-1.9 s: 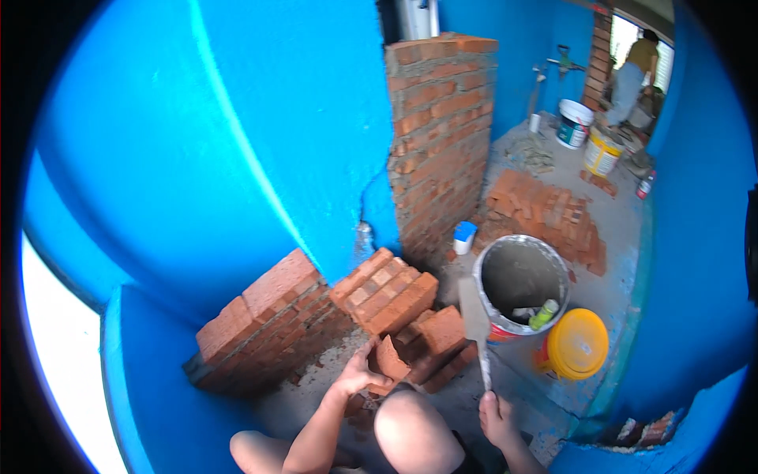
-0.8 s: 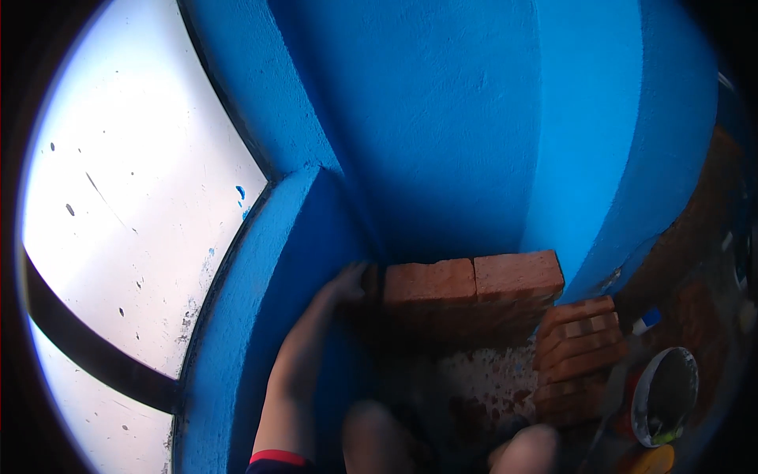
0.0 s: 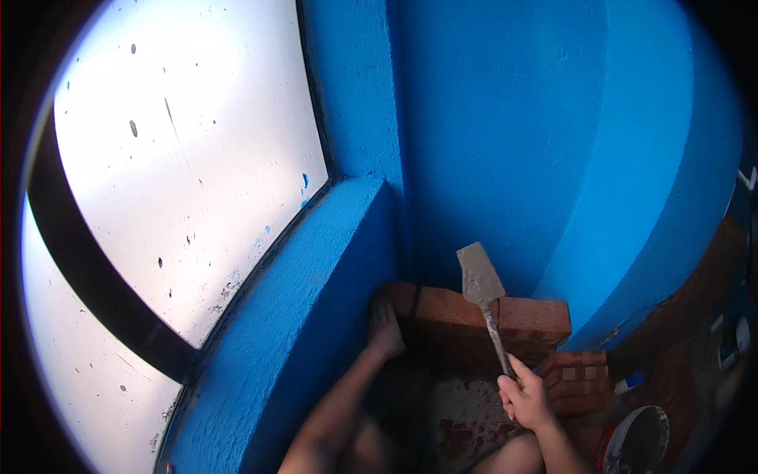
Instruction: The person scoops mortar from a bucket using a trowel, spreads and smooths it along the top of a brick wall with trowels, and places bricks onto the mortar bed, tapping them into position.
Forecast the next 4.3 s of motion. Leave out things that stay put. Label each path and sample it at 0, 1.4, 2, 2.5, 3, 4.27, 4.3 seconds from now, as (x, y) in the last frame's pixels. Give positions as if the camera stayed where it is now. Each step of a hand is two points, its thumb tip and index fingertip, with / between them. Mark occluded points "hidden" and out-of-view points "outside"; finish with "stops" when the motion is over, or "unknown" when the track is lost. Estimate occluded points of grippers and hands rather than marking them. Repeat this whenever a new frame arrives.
all-metal brick trowel: (488, 308) (405, 301) (458, 321) (433, 351) (422, 339) (467, 373) (466, 372)
left hand: (399, 341)/(386, 302) (397, 351)/(383, 308) (453, 431)/(459, 424) (480, 440)/(484, 440) (495, 444)/(497, 441) (486, 380)/(490, 396) (481, 380)/(480, 395)
right hand: (502, 380)/(504, 356) (423, 338)/(423, 322) (473, 357)/(479, 363) (456, 359)/(470, 353) (450, 347)/(461, 340) (485, 428)/(483, 426) (494, 435)/(491, 433)

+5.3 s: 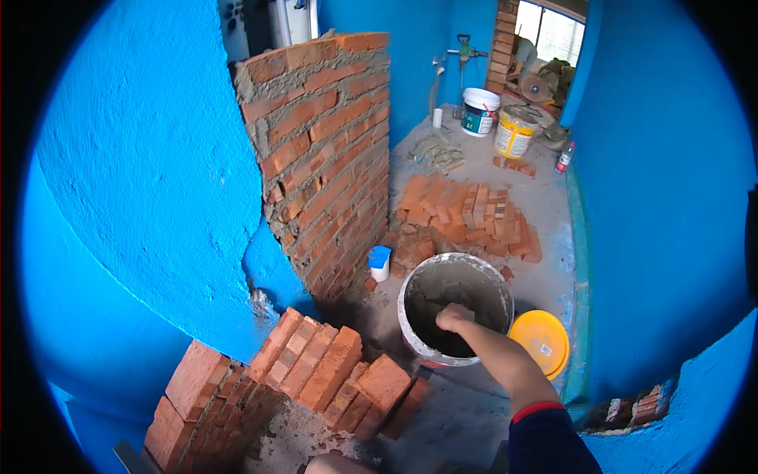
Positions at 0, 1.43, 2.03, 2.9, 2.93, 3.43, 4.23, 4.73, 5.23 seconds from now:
all-metal brick trowel: (133, 460) outside outside outside outside outside outside outside outside
right hand: (441, 316)/(446, 321) outside outside outside outside (176, 472)/outside (185, 470)/outside (178, 473)/outside outside/(205, 467)

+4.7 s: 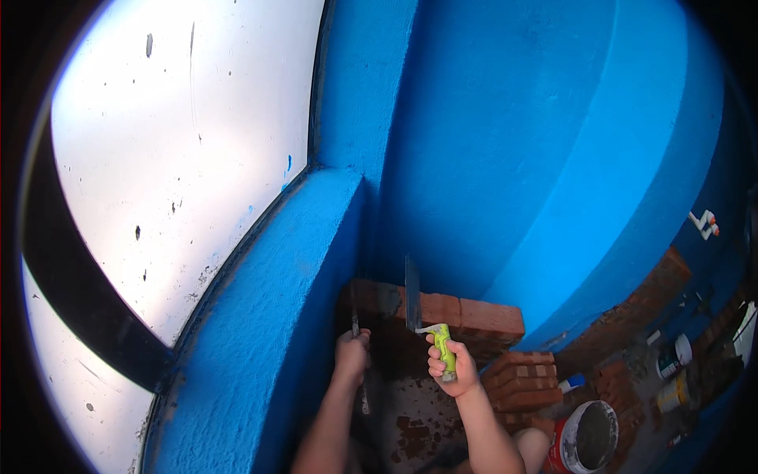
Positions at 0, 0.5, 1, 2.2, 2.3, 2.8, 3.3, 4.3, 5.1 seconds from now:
all-metal brick trowel: (355, 328) (389, 348) (398, 370) (388, 366) (389, 366) hidden hidden (375, 372) (394, 378)
green-handled rectangular trowel: (419, 314) (512, 319) (430, 355) (600, 413) (613, 432) (586, 450) (568, 448) (589, 408) (393, 293)
left hand: (370, 338)/(372, 335) (401, 358)/(401, 359) (420, 383)/(419, 382) (396, 370)/(393, 372) (396, 369)/(392, 372) (372, 359)/(368, 363) (381, 354)/(378, 358) (393, 382)/(388, 383) (418, 389)/(411, 389)
right hand: (449, 341)/(429, 339) (500, 378)/(500, 365) (448, 394)/(450, 376) (600, 448)/(605, 438) (611, 457)/(614, 453) (586, 453)/(588, 453) (565, 450)/(566, 460) (604, 420)/(596, 431) (413, 307)/(426, 301)

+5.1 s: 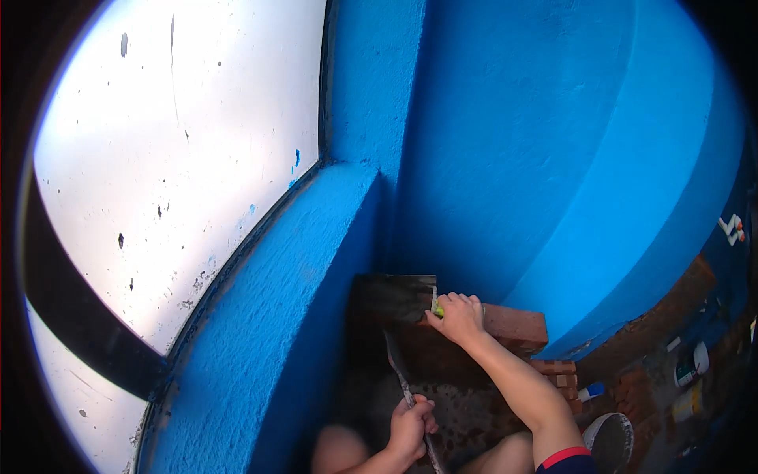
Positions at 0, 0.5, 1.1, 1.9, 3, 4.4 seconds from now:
all-metal brick trowel: (406, 390) (385, 388) (385, 379) (386, 366) (385, 384) hidden
green-handled rectangular trowel: (411, 297) (607, 376) (588, 472) (599, 455) (502, 313) (581, 457)
left hand: (431, 403)/(424, 402) (398, 398)/(395, 396) (388, 372)/(382, 381) (395, 372)/(394, 384) (405, 401)/(401, 398) unknown
right hand: (431, 313)/(445, 307) (603, 409)/(611, 410) outside (607, 467)/outside (517, 337)/(528, 333) (583, 453)/(581, 462)

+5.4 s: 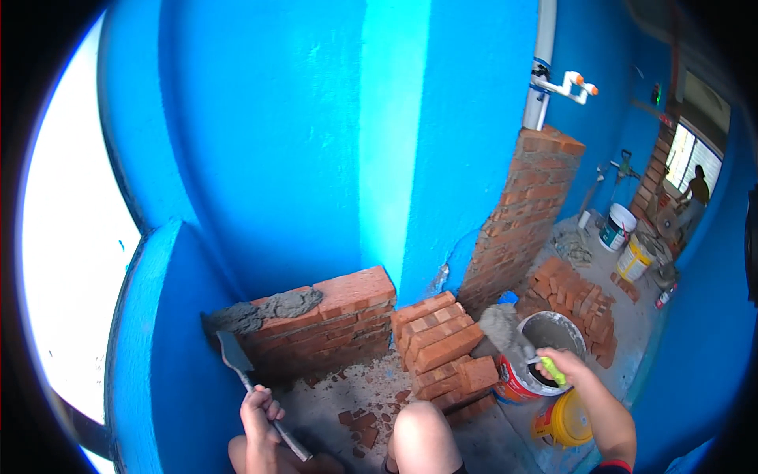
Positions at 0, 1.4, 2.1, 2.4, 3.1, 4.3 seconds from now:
all-metal brick trowel: (248, 384) (260, 392) (259, 389) (260, 384) (266, 380) (262, 387)
green-handled rectangular trowel: (518, 344) (222, 306) (305, 295) (357, 279) (297, 279) (251, 311)
left hand: (265, 391)/(262, 392) (279, 392)/(274, 390) (280, 392)/(274, 390) (282, 389)/(278, 388) (290, 385)/(284, 385) (283, 389)/(277, 387)
right hand: (540, 350)/(538, 364) (231, 312)/(242, 308) (309, 290)/(330, 294) (359, 277)/(380, 281) (322, 301)/(326, 283) (260, 313)/(274, 310)

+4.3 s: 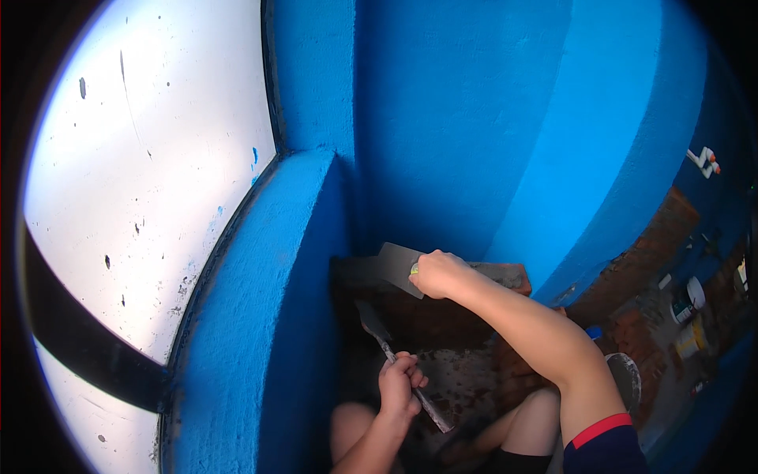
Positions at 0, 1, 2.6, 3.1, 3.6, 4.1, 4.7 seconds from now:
green-handled rectangular trowel: (403, 270) (543, 267) (375, 255) (396, 269) (480, 273) (539, 264) (505, 268)
right hand: (415, 275)/(427, 276) (551, 287)/(552, 287) (395, 262)/(416, 266) (412, 268)/(435, 275) (497, 278)/(516, 287) (552, 277)/(559, 275) (520, 288)/(523, 279)

